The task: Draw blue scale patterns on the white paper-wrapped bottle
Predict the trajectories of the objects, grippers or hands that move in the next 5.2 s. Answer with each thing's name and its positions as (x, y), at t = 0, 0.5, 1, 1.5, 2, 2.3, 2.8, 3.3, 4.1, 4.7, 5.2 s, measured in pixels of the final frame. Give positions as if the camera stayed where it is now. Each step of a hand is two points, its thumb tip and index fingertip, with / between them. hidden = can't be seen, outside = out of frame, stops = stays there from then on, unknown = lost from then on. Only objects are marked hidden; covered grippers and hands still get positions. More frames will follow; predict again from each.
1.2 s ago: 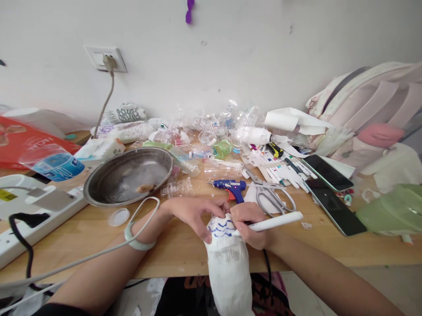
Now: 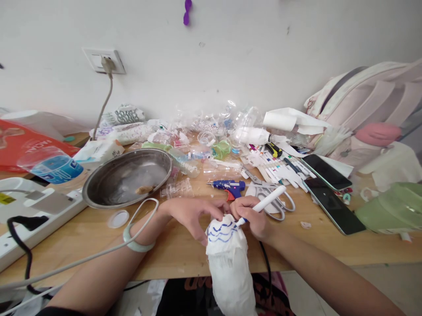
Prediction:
white marker with blue tip: (259, 207) (264, 217) (264, 228) (264, 232) (264, 227) (263, 223) (261, 220) (257, 213) (264, 200) (272, 224) (269, 225)
left hand: (206, 258)/(221, 239) (201, 235)/(226, 231) (198, 256)/(220, 239) (221, 233)/(223, 240) (221, 232)/(222, 240) (220, 233)/(220, 240) (217, 233)/(219, 241) (216, 235)/(214, 239) (217, 232)/(217, 238) (223, 245)/(236, 230) (225, 250)/(236, 227)
right hand: (235, 209)/(244, 222) (235, 213)/(243, 227) (228, 226)/(236, 236) (229, 230)/(245, 238) (229, 232)/(245, 237) (232, 227)/(244, 235) (231, 225)/(245, 232) (230, 218)/(245, 227) (241, 198)/(248, 214) (239, 218)/(249, 232) (235, 219)/(249, 229)

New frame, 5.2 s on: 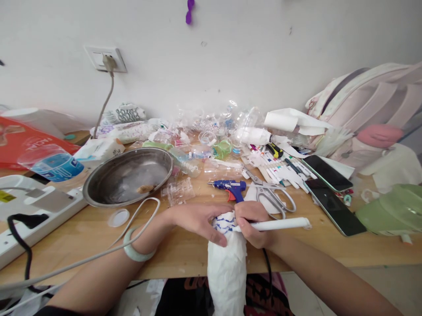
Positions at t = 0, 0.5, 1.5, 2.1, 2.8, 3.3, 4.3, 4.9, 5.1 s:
white marker with blue tip: (272, 226) (272, 226) (268, 213) (269, 220) (270, 224) (267, 215) (267, 217) (263, 210) (263, 210)
left hand: (227, 250)/(238, 227) (224, 252)/(238, 226) (212, 262)/(235, 236) (220, 266)/(237, 234) (212, 258)/(234, 232) (210, 260)/(233, 234) (218, 259)/(237, 229) (219, 255)/(237, 228) (219, 255)/(236, 227)

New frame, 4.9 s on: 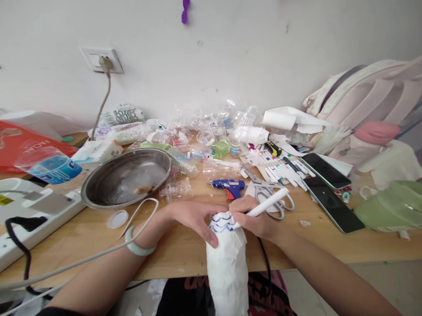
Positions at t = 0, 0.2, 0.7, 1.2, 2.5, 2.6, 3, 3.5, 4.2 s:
white marker with blue tip: (260, 209) (260, 209) (262, 210) (261, 206) (262, 209) (262, 207) (264, 216) (265, 216) (264, 212)

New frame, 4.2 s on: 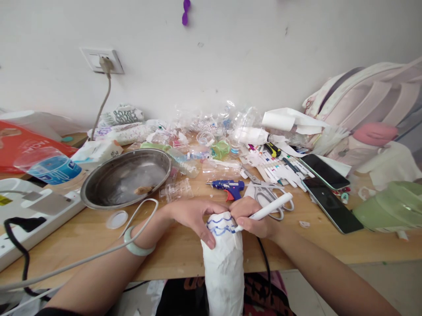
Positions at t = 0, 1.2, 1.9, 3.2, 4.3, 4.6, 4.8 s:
left hand: (212, 256)/(231, 233) (212, 258)/(233, 232) (212, 257)/(233, 233) (222, 251)/(236, 227) (219, 251)/(232, 225) (217, 253)/(230, 228) (214, 255)/(231, 230)

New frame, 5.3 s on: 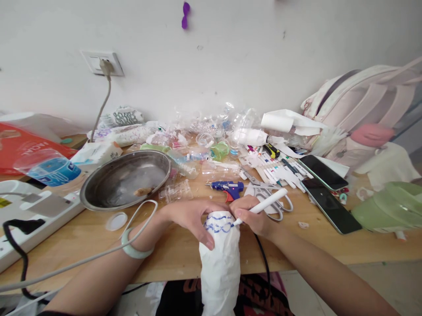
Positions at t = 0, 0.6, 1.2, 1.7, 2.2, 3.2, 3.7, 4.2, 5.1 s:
white paper-wrapped bottle: (220, 263) (219, 262) (227, 258) (225, 258) (225, 258) (222, 259) stops
white marker with blue tip: (260, 207) (264, 212) (270, 202) (267, 209) (265, 213) (258, 203) (262, 206) (262, 206) (262, 216)
left hand: (211, 257)/(228, 233) (218, 252)/(227, 232) (219, 238)/(225, 224) (223, 241)/(232, 224) (223, 239)/(229, 223) (213, 244)/(227, 226) (221, 242)/(227, 227) (221, 240)/(227, 224) (225, 241)/(234, 220)
right hand: (234, 212)/(249, 220) (234, 213)/(248, 223) (248, 196)/(253, 217) (239, 203)/(251, 219) (233, 210)/(247, 220) (234, 206)/(248, 216) (233, 205)/(248, 215) (233, 206)/(248, 216) (230, 212)/(246, 221)

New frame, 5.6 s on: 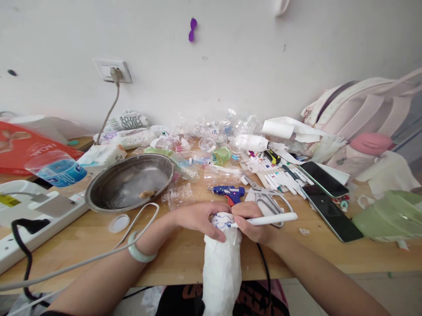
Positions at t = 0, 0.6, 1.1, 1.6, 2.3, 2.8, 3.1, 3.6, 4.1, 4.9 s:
left hand: (225, 246)/(234, 226) (222, 246)/(233, 227) (220, 249)/(233, 229) (225, 247)/(234, 229) (229, 250)/(234, 232) (225, 246)/(230, 232) (225, 246)/(231, 231) (225, 247)/(229, 231) (223, 247)/(228, 233) (219, 254)/(228, 235)
right hand: (233, 218)/(247, 226) (236, 219)/(249, 227) (237, 214)/(249, 225) (237, 215)/(248, 225) (235, 221)/(248, 229) (232, 226)/(247, 232) (231, 227)/(248, 231) (233, 227)/(250, 232) (234, 227)/(250, 232) (235, 222)/(251, 228)

